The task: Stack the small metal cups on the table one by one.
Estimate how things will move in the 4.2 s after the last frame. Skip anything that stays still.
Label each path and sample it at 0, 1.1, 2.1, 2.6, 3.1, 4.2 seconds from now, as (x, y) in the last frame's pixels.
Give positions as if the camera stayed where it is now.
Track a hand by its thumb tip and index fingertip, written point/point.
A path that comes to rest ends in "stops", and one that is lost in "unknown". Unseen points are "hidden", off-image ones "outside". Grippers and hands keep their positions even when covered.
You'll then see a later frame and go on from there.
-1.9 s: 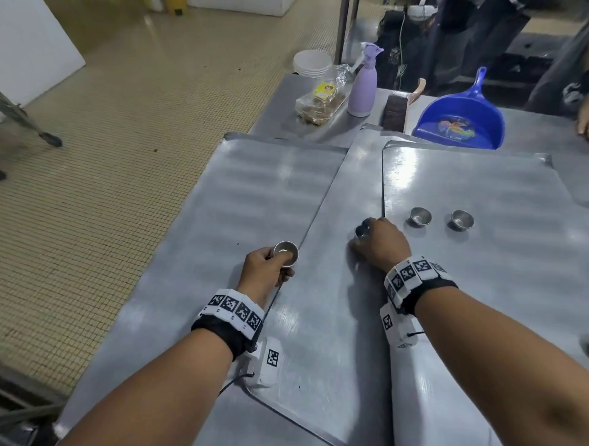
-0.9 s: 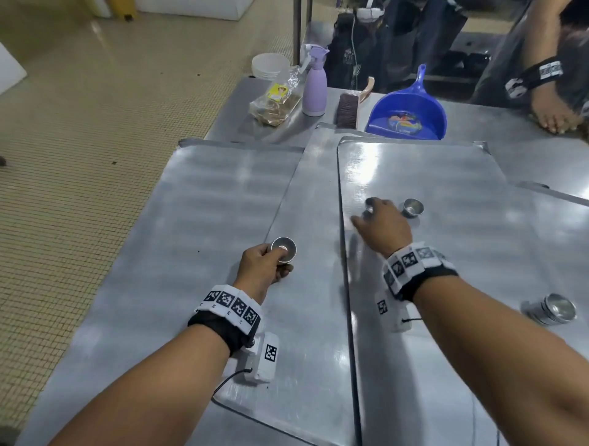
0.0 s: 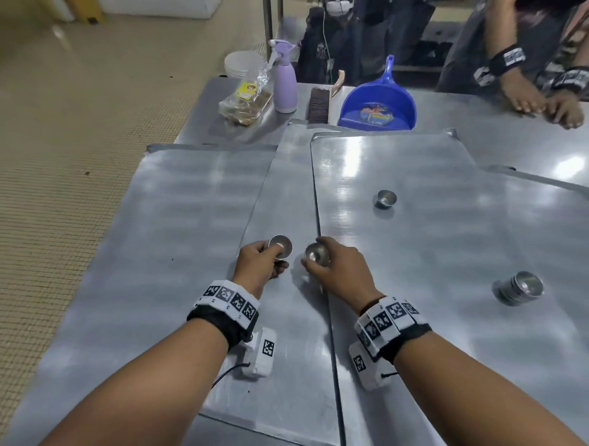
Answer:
stack of small metal cups: (280, 247) (299, 293) (391, 313) (428, 322) (482, 316) (479, 315)
stack of small metal cups: (520, 288) (520, 288) (520, 288) (524, 288) (523, 304) (578, 334)
left hand: (278, 250)/(282, 250) (298, 296)/(303, 296) (393, 317)/(390, 320) (443, 310)/(408, 298) (505, 357)/(462, 285) (475, 309)/(474, 301)
right hand: (303, 258)/(316, 240) (387, 215)/(381, 209) (421, 333)/(432, 287) (523, 305)/(546, 265) (526, 323)/(519, 297) (561, 347)/(562, 322)

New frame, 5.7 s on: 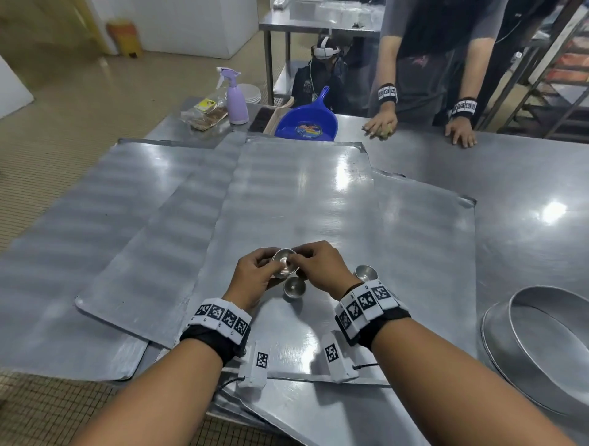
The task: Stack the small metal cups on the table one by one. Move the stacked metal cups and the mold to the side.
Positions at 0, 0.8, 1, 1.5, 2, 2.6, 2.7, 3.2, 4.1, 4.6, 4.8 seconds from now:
stack of small metal cups: (284, 263) (256, 277) (271, 270) (275, 275) (283, 294) (285, 293) (306, 307) (468, 379) (581, 441) outside outside
stack of small metal cups: (365, 275) (365, 275) (365, 275) (365, 275) (357, 284) (372, 328) (383, 337) (529, 409) outside stops
small metal cup: (294, 288) (295, 272) (278, 263) hidden hidden hidden hidden hidden hidden hidden hidden
round metal mold: (543, 349) (543, 349) (543, 349) (543, 349) (543, 349) (543, 349) (543, 349) (543, 349) (543, 349) (549, 343) (555, 343)
left hand: (286, 264)/(285, 254) (257, 269)/(262, 269) (265, 258)/(275, 262) (285, 268)/(284, 270) (284, 292)/(280, 284) (295, 314)/(287, 290) (314, 325)/(308, 304) (478, 406)/(467, 377) outside/(580, 429) (571, 394)/(538, 358) (584, 395)/(546, 365)
right hand: (289, 256)/(286, 255) (282, 282)/(292, 257) (267, 275)/(277, 248) (348, 274)/(367, 245) (347, 293)/(357, 280) (361, 339)/(368, 318) (370, 348)/(379, 325) (501, 418)/(511, 387) outside outside outside

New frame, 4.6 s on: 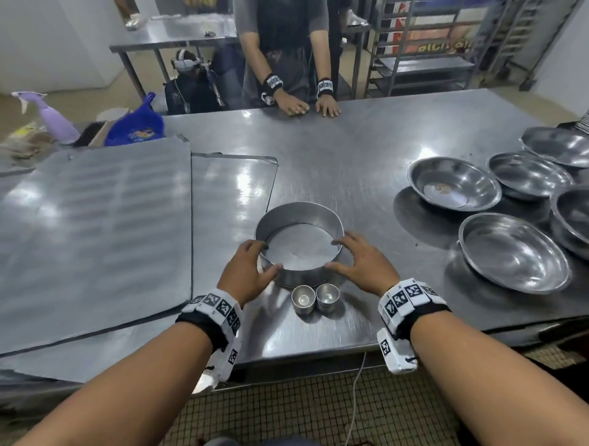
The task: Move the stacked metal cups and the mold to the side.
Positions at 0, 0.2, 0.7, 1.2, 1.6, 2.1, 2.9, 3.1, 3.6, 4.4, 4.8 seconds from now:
round metal mold: (299, 243) (305, 242) (317, 243) stops
flat metal tray: (97, 230) (97, 230) (97, 230) (111, 231) (108, 233) (138, 222) (181, 233) (182, 233) (156, 231) (152, 229) (117, 227)
left hand: (279, 266)/(266, 252) (288, 264)/(275, 256) (193, 254)/(183, 247) (31, 290)/(20, 280) (17, 277)/(9, 275) (50, 252)/(43, 246) (104, 254)/(102, 244) (104, 255)/(104, 245) (70, 261)/(74, 253) (66, 279)/(56, 255) (34, 371)/(55, 332)
right hand: (329, 265)/(333, 246) (327, 266)/(336, 260) (240, 232)/(250, 228) (162, 253)/(189, 233) (172, 242)/(198, 226) (180, 231)/(209, 225) (221, 262)/(236, 262) (224, 263)/(238, 261) (207, 255)/(217, 251) (192, 266)/(223, 249) (100, 360)/(132, 329)

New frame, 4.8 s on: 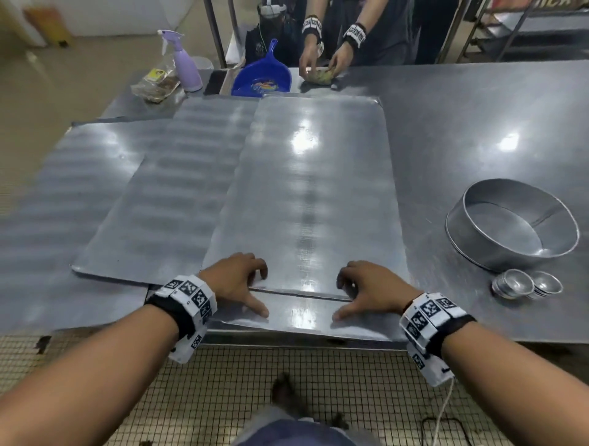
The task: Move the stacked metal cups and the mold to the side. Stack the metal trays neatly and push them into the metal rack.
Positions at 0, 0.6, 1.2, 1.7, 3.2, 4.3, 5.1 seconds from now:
flat metal tray: (313, 184) (319, 212) (317, 209) (310, 207) (238, 196) outside hidden
flat metal tray: (304, 315) (304, 331) (313, 334) (303, 336) (261, 325) outside outside
left hand: (269, 315)/(265, 280) (271, 331)/(263, 322) (226, 276)/(211, 256) (217, 254)/(217, 246) (138, 231)/(128, 228) outside unknown
right hand: (333, 316)/(340, 289) (333, 341)/(333, 332) (397, 274)/(409, 264) (398, 270)/(404, 269) (341, 200)/(353, 210) outside outside

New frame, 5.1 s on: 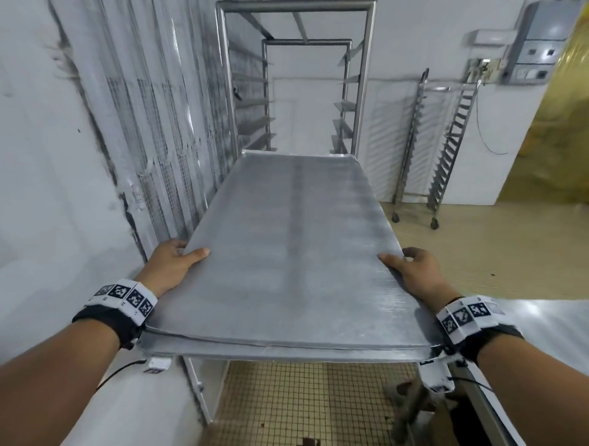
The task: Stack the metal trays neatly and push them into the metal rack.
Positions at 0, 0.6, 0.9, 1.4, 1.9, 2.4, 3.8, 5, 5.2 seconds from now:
flat metal tray: (296, 239) (285, 201) (292, 188) (295, 179) (291, 163) (291, 154) (292, 141) (293, 132) (292, 131)
flat metal tray: (294, 352) (280, 276) (291, 256) (293, 240) (289, 214) (289, 193) (292, 172) (292, 158) (291, 156)
left hand: (209, 251)/(203, 253) (221, 210)/(214, 213) (236, 203)/(231, 204) (243, 193)/(237, 196) (250, 173)/(243, 180) (253, 162)/(251, 167) (278, 176)/(277, 174) (281, 162)/(280, 164) (281, 160)/(280, 162)
right hand: (382, 254)/(387, 261) (350, 213)/(356, 223) (348, 202)/(355, 210) (345, 194)/(351, 199) (337, 177)/(344, 183) (333, 163)/(341, 171) (308, 179)/(309, 175) (308, 162)/(309, 163) (307, 160)/(309, 161)

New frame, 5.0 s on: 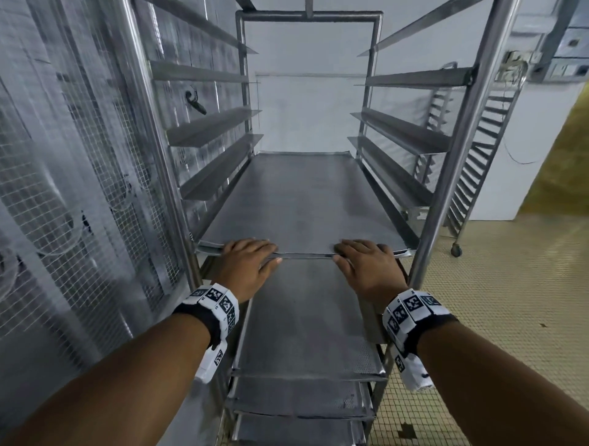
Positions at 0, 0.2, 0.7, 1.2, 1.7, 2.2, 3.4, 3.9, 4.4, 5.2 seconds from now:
flat metal tray: (304, 256) (300, 247) (299, 243) (291, 247) hidden hidden hidden hidden hidden hidden
left hand: (279, 260)/(275, 251) (277, 251)/(274, 243) (280, 245)/(277, 236) (406, 335)/(397, 326) outside unknown
right hand: (336, 258)/(335, 250) (333, 249)/(332, 242) (332, 242)/(332, 236) (462, 346)/(464, 335) unknown

